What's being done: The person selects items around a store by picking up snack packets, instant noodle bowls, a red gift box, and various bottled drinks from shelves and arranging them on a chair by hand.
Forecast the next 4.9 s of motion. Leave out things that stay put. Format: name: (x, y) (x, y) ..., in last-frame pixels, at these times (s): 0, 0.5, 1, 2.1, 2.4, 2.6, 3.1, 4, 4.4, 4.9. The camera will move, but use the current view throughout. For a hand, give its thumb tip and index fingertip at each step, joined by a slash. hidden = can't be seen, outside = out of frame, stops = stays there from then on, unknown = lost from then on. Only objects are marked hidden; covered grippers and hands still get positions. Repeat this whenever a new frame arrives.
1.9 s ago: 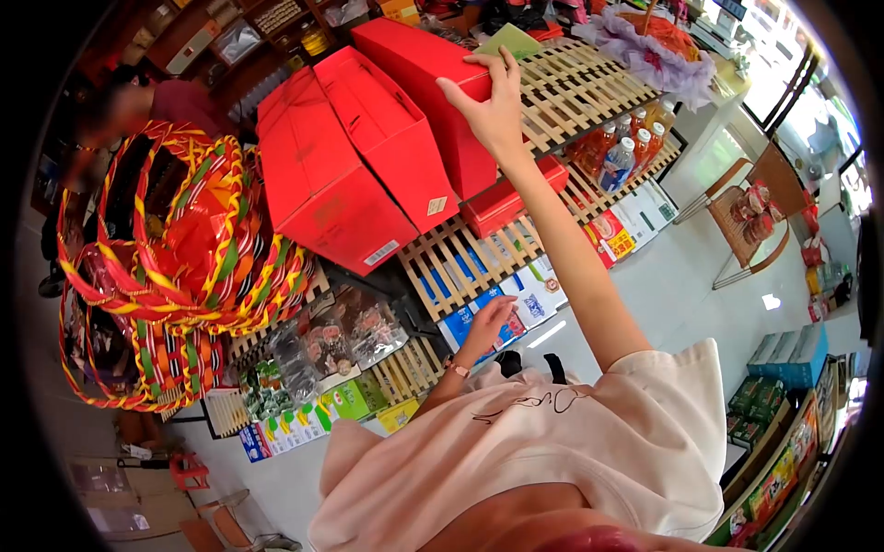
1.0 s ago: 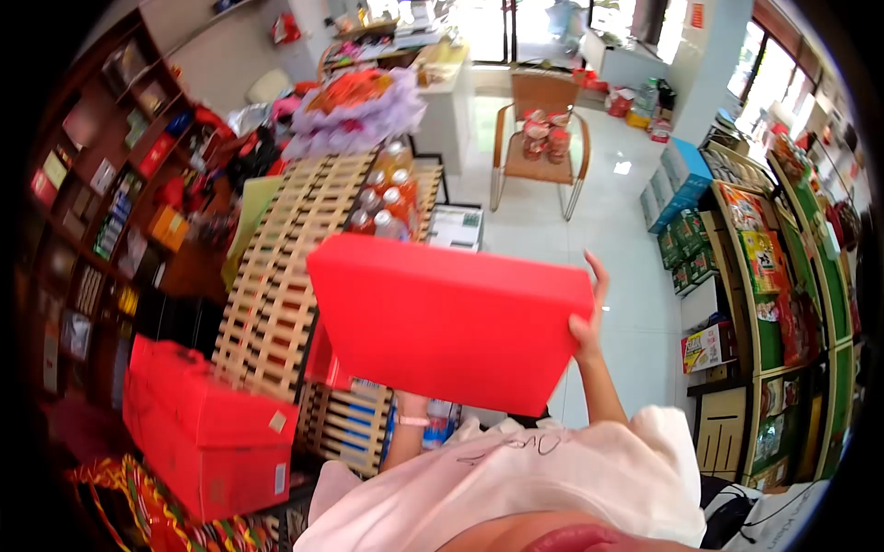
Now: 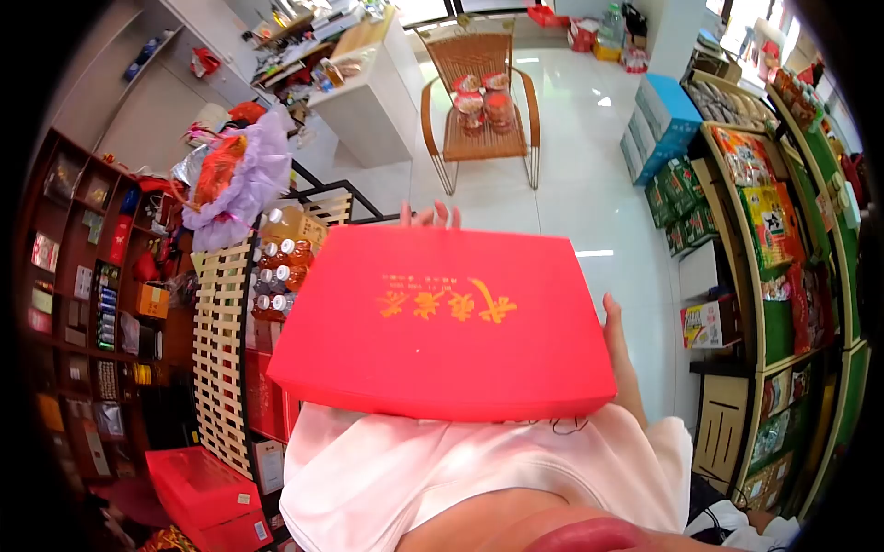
flat red gift box with gold lettering: (445, 320) (461, 129) (482, 104) (481, 73) (479, 76) stops
left hand: (402, 216)/(414, 231) (351, 142)/(370, 134) (423, 104)/(432, 114) (451, 75)/(450, 80) (450, 75)/(449, 78) (449, 72)/(450, 76) (447, 77)/(444, 83) (490, 155)/(492, 164) (506, 167)/(507, 174) (598, 269)/(598, 271)
right hand: (600, 296)/(563, 301) (548, 125)/(548, 125) (531, 81)/(540, 81) (506, 64)/(520, 61) (507, 72)/(517, 64) (508, 72)/(518, 64) (509, 65)/(515, 57) (563, 117)/(567, 121) (518, 128)/(516, 129) (503, 193)/(500, 197)

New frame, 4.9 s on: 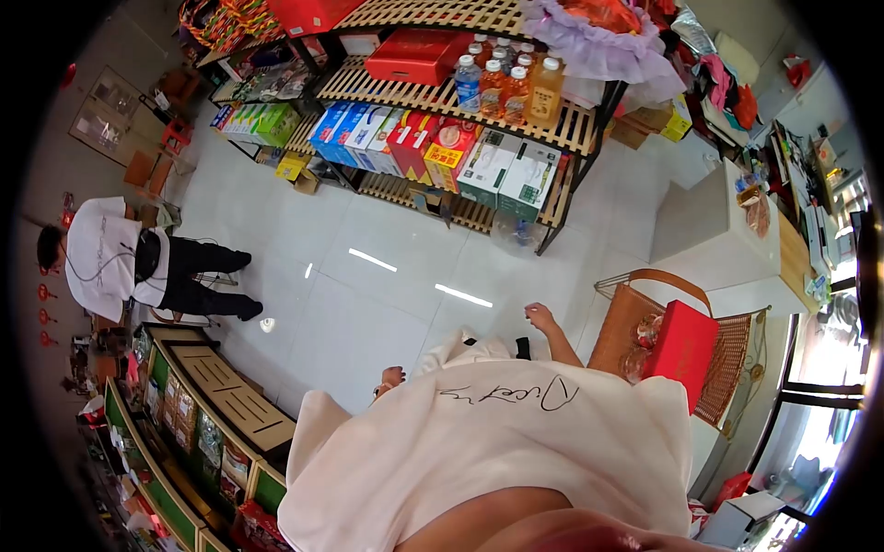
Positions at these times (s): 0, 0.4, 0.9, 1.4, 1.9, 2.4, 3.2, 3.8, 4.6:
clear bottle with blue label: (468, 84) (468, 84) (468, 84) (468, 84) (468, 80) (464, 85) (492, 193) (578, 252) (689, 316)
left hand: (406, 364)/(407, 364) (403, 347)/(408, 347) (385, 302)/(388, 306) (398, 159)/(398, 159) (469, 66)/(472, 56) (469, 72)/(471, 67) (504, 166)/(508, 164) (608, 250)/(613, 249) (704, 328)/(710, 327)
right hand: (526, 311)/(526, 308) (517, 311)/(518, 312) (478, 248)/(482, 255) (462, 195)/(464, 199) (455, 128)/(460, 128) (436, 221)/(438, 228) (479, 266)/(488, 273) (556, 259)/(600, 266) (658, 376)/(662, 389)

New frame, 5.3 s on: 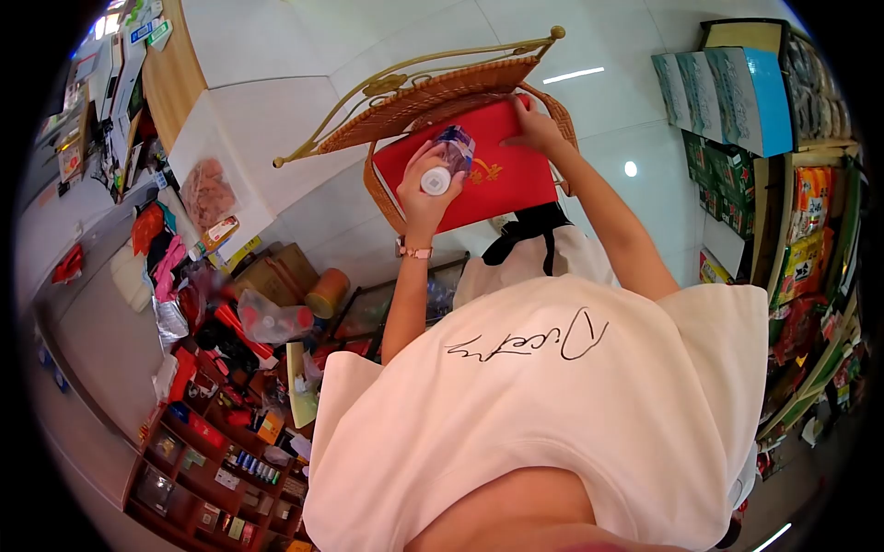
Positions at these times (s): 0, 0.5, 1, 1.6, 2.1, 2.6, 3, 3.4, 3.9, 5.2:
clear bottle with blue label: (447, 157) (492, 133) (523, 119) (521, 129) (515, 134) (510, 128) stops
left hand: (459, 175)/(446, 165) (515, 147)/(509, 134) (543, 130)/(538, 116) (539, 145)/(533, 128) (531, 164)/(505, 110) (459, 243)/(445, 235) (488, 325)/(489, 320) (548, 361)/(549, 355) (556, 369)/(558, 362) (442, 464)/(437, 470)
right hand: (506, 143)/(511, 96) (529, 135)/(538, 97) (525, 146)/(537, 104) (524, 145)/(532, 105) (524, 150)/(532, 107) (547, 176)/(553, 159) (557, 201)/(567, 196) (507, 281)/(513, 273) (464, 375)/(463, 368) (444, 470)/(439, 469)

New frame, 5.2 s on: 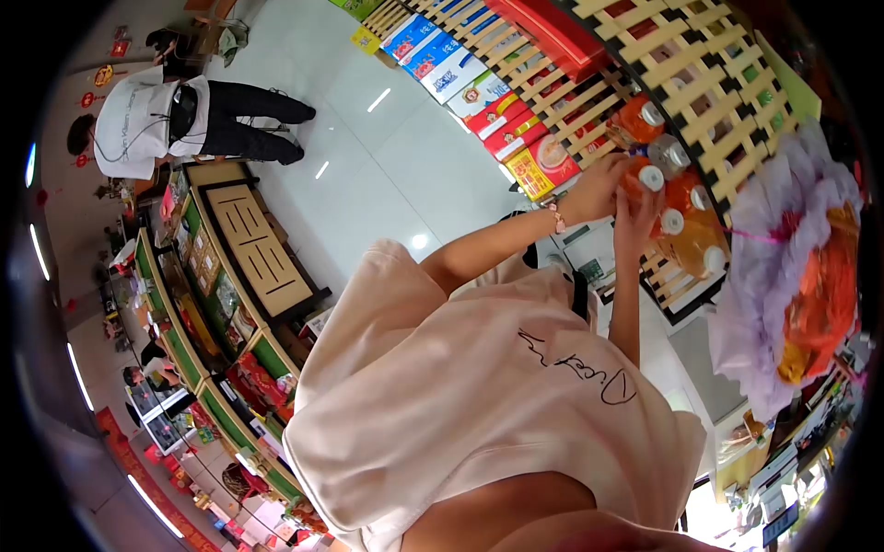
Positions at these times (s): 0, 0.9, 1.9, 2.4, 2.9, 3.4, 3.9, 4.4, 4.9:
orange iced tea bottle: (638, 184) (584, 203) (512, 457) (533, 484) (595, 497) (590, 482) (590, 502) stops
left hand: (628, 202)/(635, 162) (588, 225)/(614, 192) (488, 485)/(515, 503) (518, 515)/(533, 526) (585, 529)/(593, 533) (583, 512)/(591, 513) stops
right hand: (622, 190)/(631, 177) (597, 250)/(620, 230) (503, 467)/(514, 485) (534, 489)/(533, 496) (593, 500)/(589, 508) (589, 483)/(579, 490) (563, 508)/(555, 517) (569, 512)/(569, 518) (569, 511)/(570, 518)

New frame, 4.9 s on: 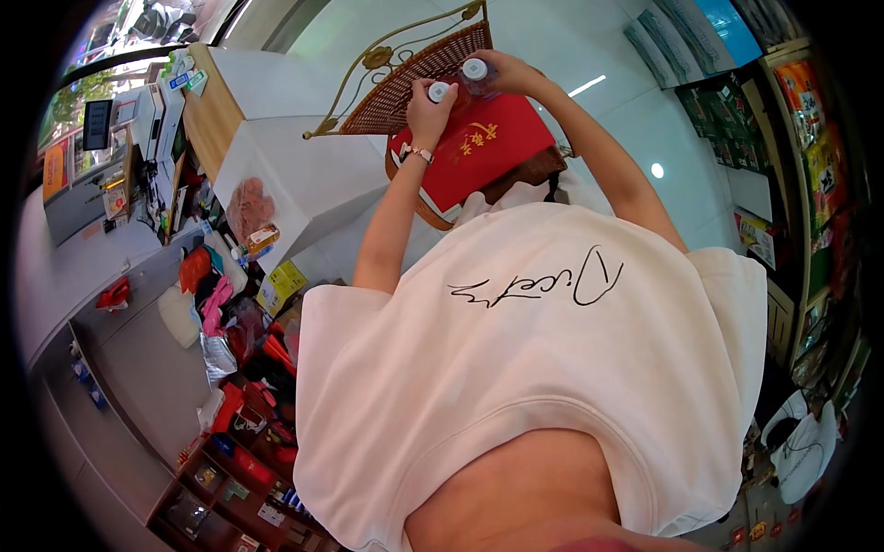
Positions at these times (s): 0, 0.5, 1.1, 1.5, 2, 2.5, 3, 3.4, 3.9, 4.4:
left hand: (457, 88)/(434, 86) (446, 130)/(419, 116) (447, 255)/(450, 256) (507, 254)/(512, 253) (581, 286)/(583, 281) (644, 320)/(643, 314) (690, 323)/(690, 316) (667, 342)/(667, 336) (620, 408)/(621, 401) (600, 424)/(601, 418)
right hand: (484, 88)/(470, 60) (502, 96)/(498, 61) (547, 169)/(549, 140) (531, 138)/(523, 127) (521, 163)/(507, 156) (570, 264)/(568, 261) (603, 306)/(600, 302) (587, 313)/(585, 307) (558, 389)/(557, 383) (545, 406)/(543, 401)

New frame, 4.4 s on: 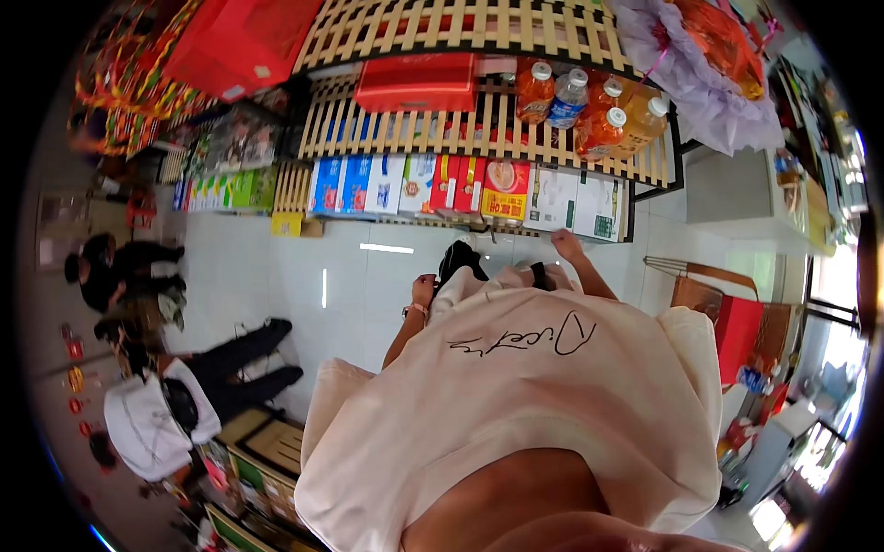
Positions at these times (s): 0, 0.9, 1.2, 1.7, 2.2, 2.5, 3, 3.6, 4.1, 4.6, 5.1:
orange iced tea bottle: (764, 364) (764, 364) (764, 364) (764, 364) (764, 364) (764, 364) (764, 364) (764, 364) (764, 364) (766, 358) (743, 334)
orange iced tea bottle: (535, 92) (517, 124) (512, 194) (588, 294) (666, 375) (680, 370) (742, 329) (748, 308) stops
left hand: (433, 272)/(436, 274) (506, 137)/(510, 111) (518, 215)/(536, 184) (591, 322)/(619, 300) (682, 401)/(693, 383) (700, 389)/(708, 375) (765, 338)/(762, 329) (767, 319)/(764, 313) (766, 319)/(763, 314) stops
right hand: (551, 234)/(553, 232) (497, 146)/(505, 134) (519, 198)/(539, 186) (597, 351)/(639, 336) (663, 405)/(675, 394) (687, 398)/(693, 387) (758, 346)/(752, 342) (775, 363)/(775, 367) (781, 365)/(784, 375) (785, 355)/(785, 362) (771, 336)/(767, 341)

